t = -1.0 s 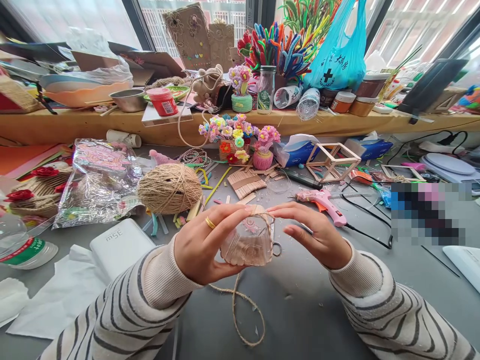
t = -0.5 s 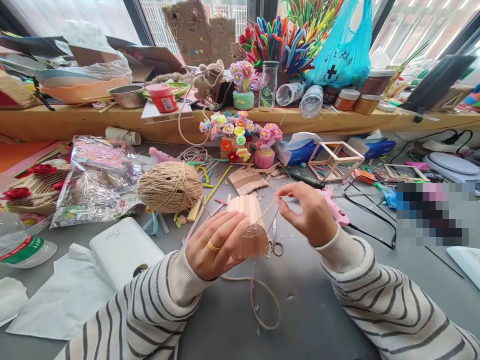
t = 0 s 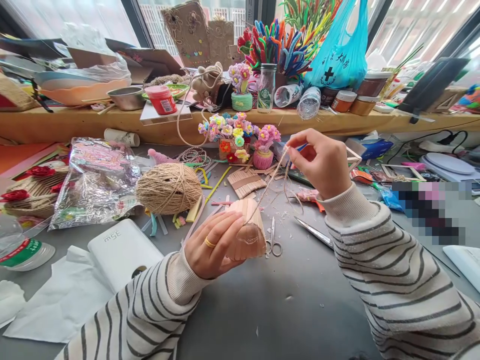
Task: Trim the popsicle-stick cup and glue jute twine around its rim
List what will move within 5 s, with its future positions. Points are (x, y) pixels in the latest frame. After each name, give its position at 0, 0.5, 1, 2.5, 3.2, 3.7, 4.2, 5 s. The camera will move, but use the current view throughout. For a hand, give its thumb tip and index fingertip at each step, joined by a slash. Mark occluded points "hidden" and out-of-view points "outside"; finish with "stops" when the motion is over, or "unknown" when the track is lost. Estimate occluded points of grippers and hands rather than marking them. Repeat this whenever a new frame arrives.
popsicle-stick cup: (245, 229) (225, 239) (188, 235) (247, 222) (248, 220) (246, 218) (245, 217) (248, 221)
length of jute twine: (273, 177) (260, 169) (255, 166) (258, 196) (260, 193) (260, 190) (260, 190) (257, 193)
left hand: (250, 252)/(246, 224) (227, 257)/(216, 223) (194, 251)/(170, 216) (256, 234)/(251, 212) (258, 229)/(257, 208) (258, 229)/(257, 209) (256, 228)/(256, 209) (259, 228)/(253, 205)
right hand: (290, 151)/(288, 150) (283, 141)/(278, 140) (295, 143)/(292, 142) (268, 227)/(271, 235) (271, 220)/(269, 230) (271, 219)/(269, 228) (273, 220)/(269, 229) (281, 216)/(283, 220)

